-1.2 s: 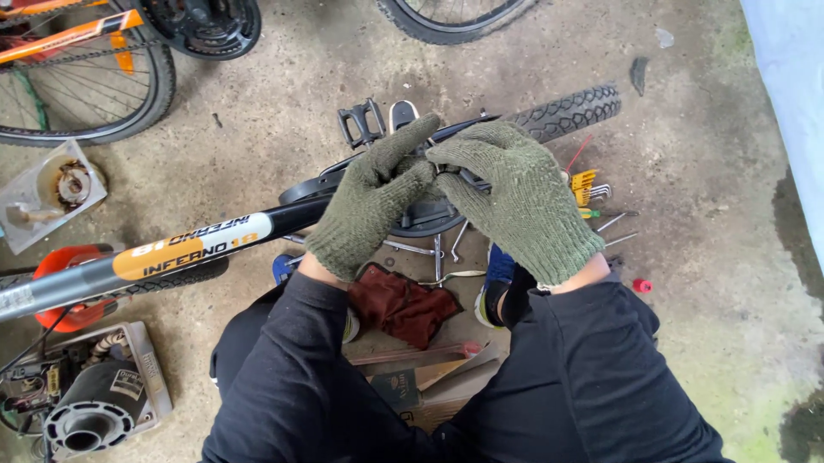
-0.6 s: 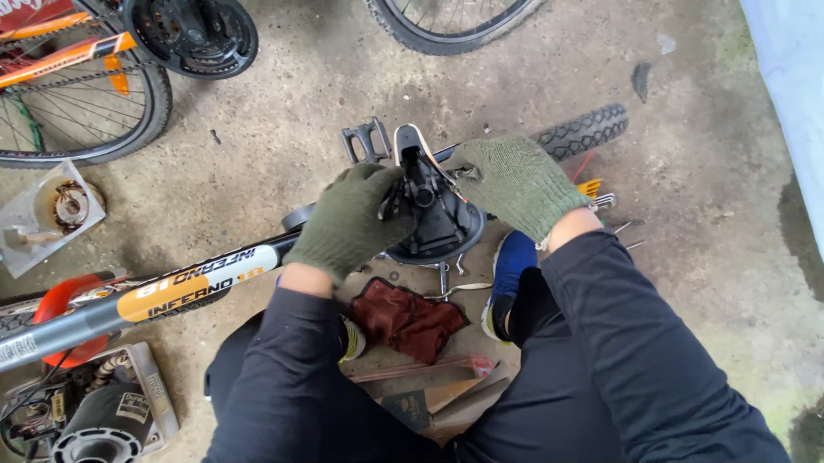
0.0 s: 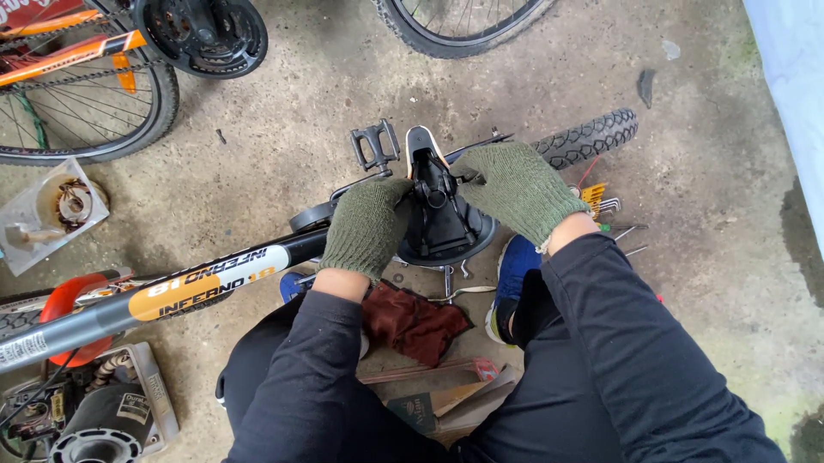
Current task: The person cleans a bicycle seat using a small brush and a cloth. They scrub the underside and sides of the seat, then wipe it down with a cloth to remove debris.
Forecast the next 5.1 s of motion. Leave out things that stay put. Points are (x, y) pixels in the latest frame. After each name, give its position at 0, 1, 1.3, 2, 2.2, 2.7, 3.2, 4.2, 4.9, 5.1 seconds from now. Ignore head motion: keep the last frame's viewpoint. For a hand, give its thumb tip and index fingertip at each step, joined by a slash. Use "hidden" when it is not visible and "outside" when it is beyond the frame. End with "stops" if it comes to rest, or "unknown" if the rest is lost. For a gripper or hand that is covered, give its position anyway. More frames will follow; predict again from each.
right hand: (455, 181)/(461, 173) (463, 190)/(461, 162) (466, 183)/(464, 164) (465, 181)/(467, 156) (465, 165)/(467, 145) (461, 182)/(463, 154) (463, 179)/(467, 150) (454, 203)/(451, 194) (457, 202)/(464, 200) (454, 201)/(462, 198)

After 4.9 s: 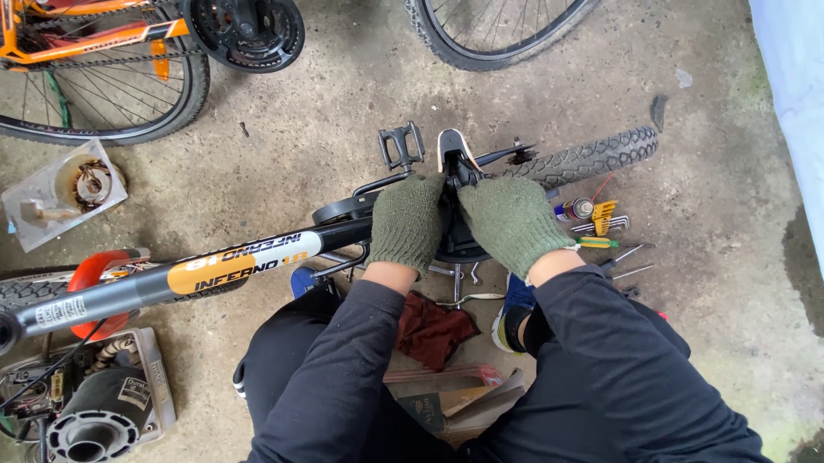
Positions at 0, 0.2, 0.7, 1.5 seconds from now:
left hand: (430, 197)/(440, 180) (432, 197)/(440, 181) (442, 193)/(441, 183) (447, 187)/(437, 176)
right hand: (475, 207)/(482, 205) (473, 205)/(481, 204) (465, 209)/(472, 192) (488, 187)/(488, 163)

